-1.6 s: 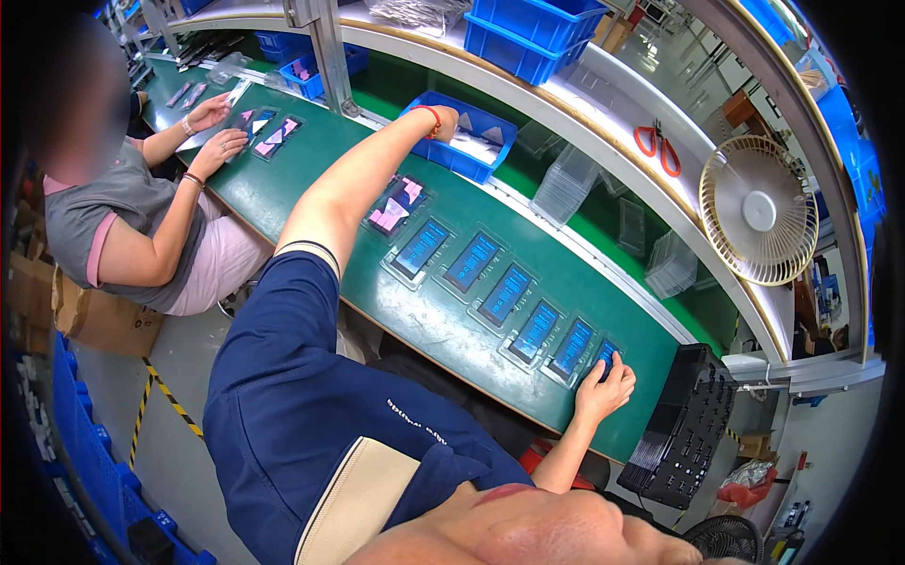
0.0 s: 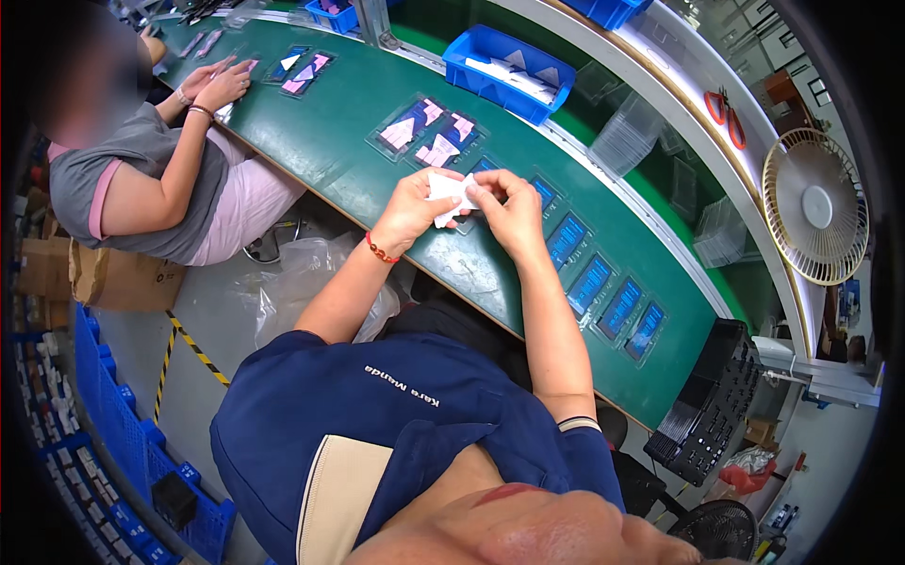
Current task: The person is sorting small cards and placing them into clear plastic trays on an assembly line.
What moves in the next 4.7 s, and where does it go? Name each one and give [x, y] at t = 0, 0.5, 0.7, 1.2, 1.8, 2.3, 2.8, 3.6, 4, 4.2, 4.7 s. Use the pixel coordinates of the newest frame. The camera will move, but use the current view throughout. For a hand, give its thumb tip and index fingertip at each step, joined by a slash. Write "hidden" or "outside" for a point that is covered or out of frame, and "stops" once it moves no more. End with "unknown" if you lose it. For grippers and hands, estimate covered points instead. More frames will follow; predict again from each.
blue card in clear tray: [473, 187] [473, 187] [473, 187] [473, 187] [473, 187] [473, 187] [473, 187] [465, 171] [452, 147] [424, 129] [266, 72]
blue card in clear tray: [539, 195] [539, 195] [539, 195] [539, 195] [539, 195] [539, 195] [539, 195] [539, 195] [539, 195] [463, 157] [294, 76]
blue card in clear tray: [563, 240] [563, 240] [563, 240] [563, 240] [563, 240] [563, 240] [563, 240] [563, 240] [563, 240] [563, 240] [398, 118]
blue card in clear tray: [588, 284] [588, 284] [588, 284] [588, 284] [588, 284] [588, 284] [588, 284] [588, 284] [588, 284] [588, 284] [428, 151]
blue card in clear tray: [619, 309] [619, 309] [619, 309] [619, 309] [619, 309] [619, 309] [619, 309] [611, 302] [594, 286] [567, 259] [471, 172]
blue card in clear tray: [645, 331] [645, 331] [645, 331] [645, 331] [645, 331] [645, 331] [645, 331] [643, 314] [629, 301] [606, 269] [522, 187]
tray with pink pieces: [447, 141] [447, 141] [447, 141] [447, 141] [447, 141] [447, 141] [447, 141] [447, 141] [419, 119] [390, 103] [304, 71]
bunch of white triangles: [450, 192] [503, 225] [506, 244] [547, 270] [570, 289] [577, 295] hidden hidden hidden hidden hidden
left hand: [458, 196]/[460, 178] [517, 239]/[519, 193] [518, 241]/[518, 198] [546, 282]/[574, 220] [566, 300]/[600, 258] [572, 306]/[603, 257] [565, 216]/[584, 204] [493, 200]/[479, 157] [471, 165]/[447, 125] [437, 143]/[408, 110] [434, 156]/[416, 128]
right hand: [479, 185]/[486, 181] [519, 218]/[518, 214] [567, 239]/[573, 238] [595, 273]/[600, 269] [582, 298]/[586, 295] [591, 314]/[604, 306] [651, 327]/[652, 327] [580, 344]/[618, 298] [567, 325]/[603, 282] [545, 298]/[579, 254] [455, 214]/[486, 172]

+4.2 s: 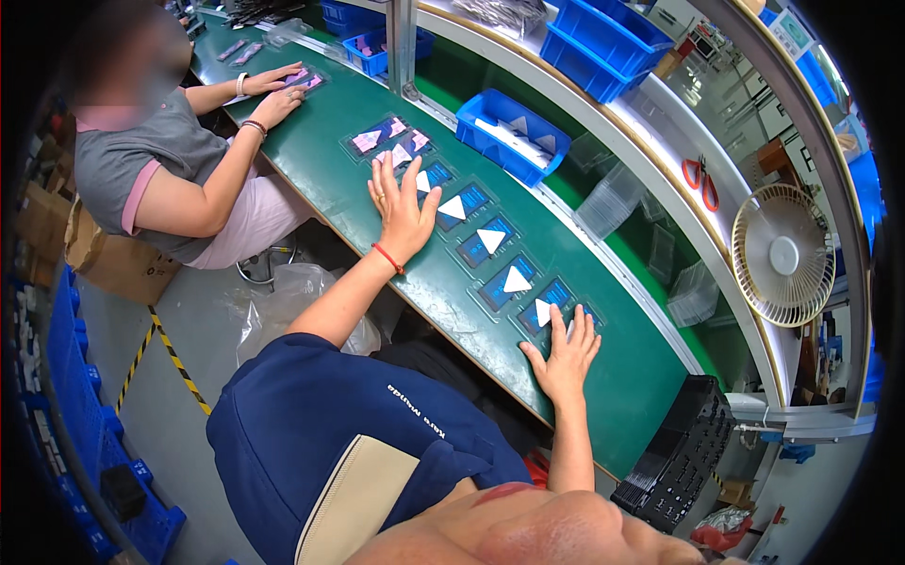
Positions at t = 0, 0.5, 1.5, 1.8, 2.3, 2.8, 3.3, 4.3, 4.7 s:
blue card in clear tray: [428, 179] [300, 95] stops
blue card in clear tray: [461, 206] [323, 104] stops
blue card in clear tray: [485, 242] [410, 165] [341, 122] stops
blue card in clear tray: [509, 282] [433, 198] [368, 144] stops
blue card in clear tray: [544, 308] [467, 221] [407, 162] stops
blue card in clear tray: [581, 322] [510, 242] [430, 183] stops
tray with pink pieces: [404, 148] [336, 103] [336, 103] hidden hidden hidden hidden hidden hidden
black plastic tray: [684, 459] [684, 459] [697, 445] [702, 440] [706, 507] [575, 560] [587, 550] [649, 514] [649, 514]
left hand: [440, 192]/[418, 158] [436, 203]/[424, 175] [519, 270]/[525, 255] [568, 376]/[581, 374] [552, 363]/[561, 361] [552, 357]/[560, 355] [555, 352]/[564, 351] [579, 351]/[583, 348] [598, 326]/[595, 328]
right hand: [521, 347]/[556, 308] [446, 260]/[479, 225] [672, 406]/[692, 407] [671, 454]/[685, 453] [675, 501]/[681, 508] [587, 528]/[584, 535] [591, 522]/[590, 534] [683, 291]/[716, 297] [585, 350]/[614, 338]

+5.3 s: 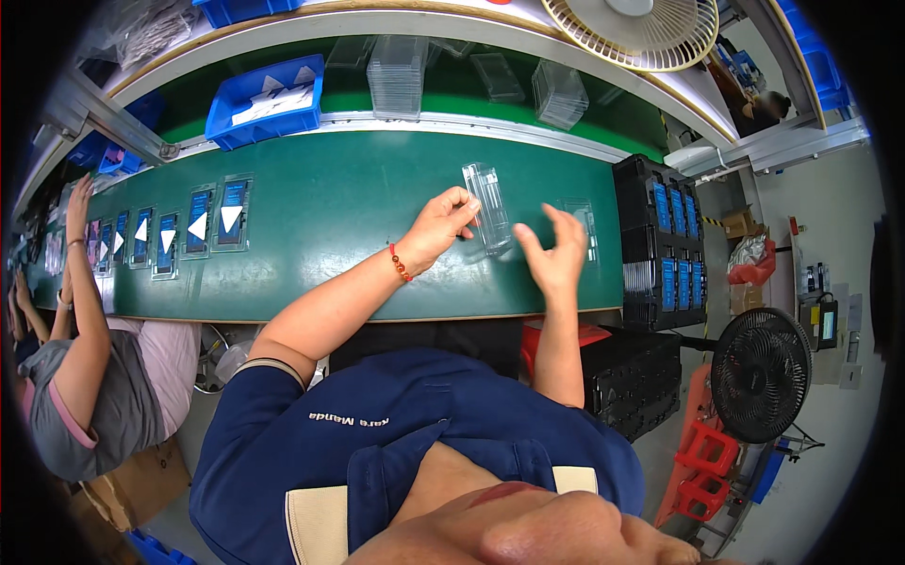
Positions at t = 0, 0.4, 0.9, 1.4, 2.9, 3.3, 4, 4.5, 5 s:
clear plastic tray: hidden [525, 213] [549, 230] stops
clear plastic tray: hidden hidden [471, 212] [492, 222] stops
clear plastic tray: [486, 208] [478, 210] [434, 208] [431, 214] [431, 214] [431, 214] [437, 208] [442, 204] [406, 194]
clear plastic tray: hidden hidden hidden hidden [387, 146] [389, 152] [324, 203] [318, 205] [309, 207]
clear plastic tray: hidden hidden hidden hidden [435, 135] [466, 134] [396, 165] [408, 204] [363, 203]
left hand: [476, 203]/[475, 211] [470, 200]/[473, 209] [424, 195]/[424, 200] [416, 193]/[405, 170] [385, 151]/[385, 159] [379, 151]/[365, 124] [315, 215]/[324, 207] [312, 219]/[311, 211] [309, 219]/[302, 207]
right hand: [516, 232]/[546, 209] [515, 228]/[549, 203] [459, 227]/[483, 200] [545, 100]/[578, 94] [441, 173]/[455, 144] [459, 180]/[483, 149] [399, 208]/[428, 166] [390, 260]/[428, 211] [379, 271]/[382, 218]

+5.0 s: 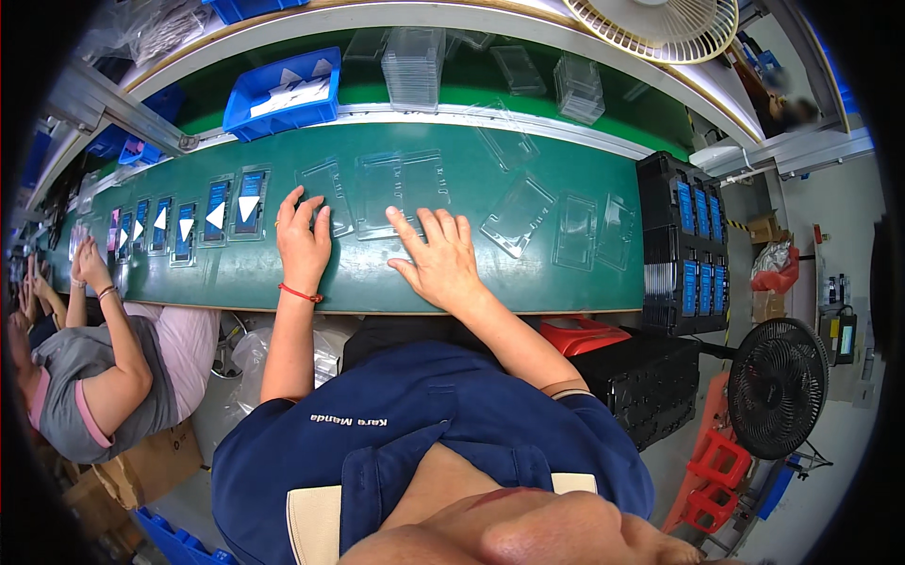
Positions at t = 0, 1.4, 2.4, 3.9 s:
clear plastic tray: [424, 186] [482, 193] stops
clear plastic tray: [327, 198] [375, 185] stops
clear plastic tray: [380, 195] [421, 212] stops
blue card: hidden [693, 285] [684, 277] [684, 206]
left hand: [326, 210]/[320, 198] [382, 214]/[383, 204] [381, 215]/[378, 213] [377, 211]/[375, 211]
right hand: [395, 263]/[399, 211] [714, 270]/[724, 276] [679, 274]/[699, 282] [676, 194]/[700, 203]

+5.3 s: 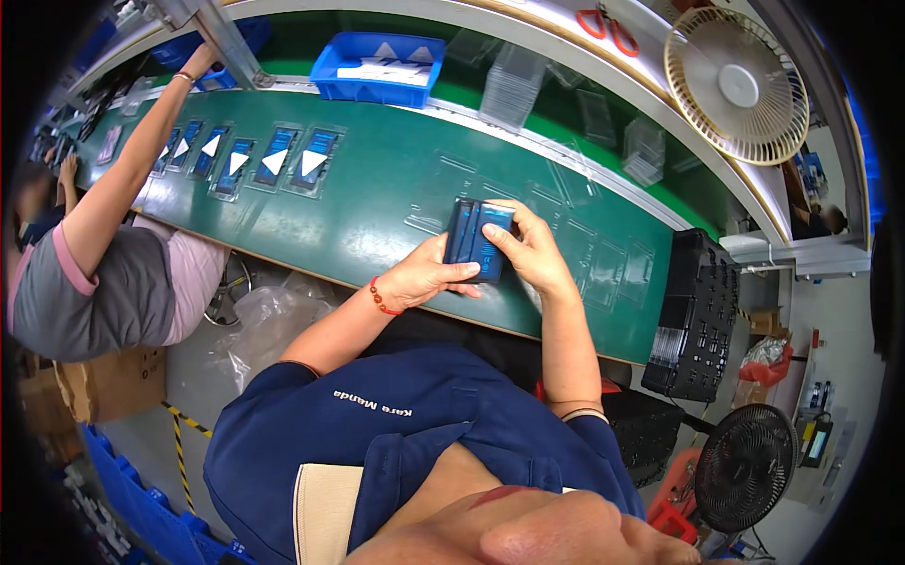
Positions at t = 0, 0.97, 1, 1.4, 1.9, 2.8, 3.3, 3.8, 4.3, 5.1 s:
blue card: hidden [492, 210] [489, 215] [449, 215] [396, 217] stops
blue card: hidden hidden hidden [463, 232] [529, 226] [458, 207] stops
blue card: hidden hidden hidden hidden hidden [554, 261] [599, 269] [545, 251] stops
blue card: [477, 240] [414, 226] [415, 226] [430, 228] [450, 227] [519, 253] [523, 246] [635, 272] [602, 254] [584, 250]
left hand: [478, 267]/[489, 242] [425, 243]/[434, 218] [424, 244]/[435, 220] [456, 258]/[457, 229] [463, 261]/[466, 225] [524, 286]/[529, 258] [526, 272]/[529, 240] [544, 299]/[567, 247] [518, 290]/[522, 236] [397, 66]/[396, 64]
right hand: [484, 223]/[484, 207] [486, 215]/[497, 179] [493, 213]/[505, 179] [470, 240]/[481, 194] [527, 232]/[549, 206] [550, 259]/[578, 227] [581, 263]/[603, 252] [631, 270]/[650, 260] [577, 265]/[605, 242] [519, 294]/[558, 247]

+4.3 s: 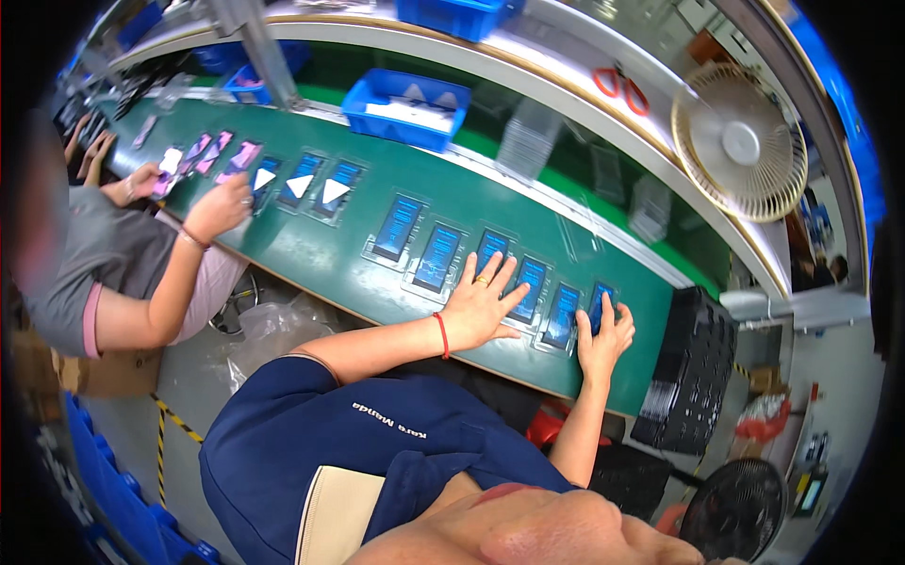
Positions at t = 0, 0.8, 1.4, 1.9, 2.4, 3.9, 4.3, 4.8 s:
blue card: [601, 307] [584, 301] stops
bunch of white triangles: hidden hidden [426, 140] [395, 236] [366, 247] [414, 262] [446, 279] [533, 302]
left hand: [517, 336]/[525, 284] [422, 109]/[422, 106] [427, 134]/[436, 128] [395, 232]/[404, 210] [364, 247]/[369, 222] [412, 262]/[407, 210] [448, 280]/[444, 221] [481, 231]/[486, 209]
right hand: [576, 316]/[605, 295] [517, 340]/[558, 298] [516, 278]/[529, 258] [413, 222]/[415, 206] [381, 226]/[377, 211] [464, 251]/[471, 240] [501, 271]/[507, 269] [539, 293]/[545, 293]

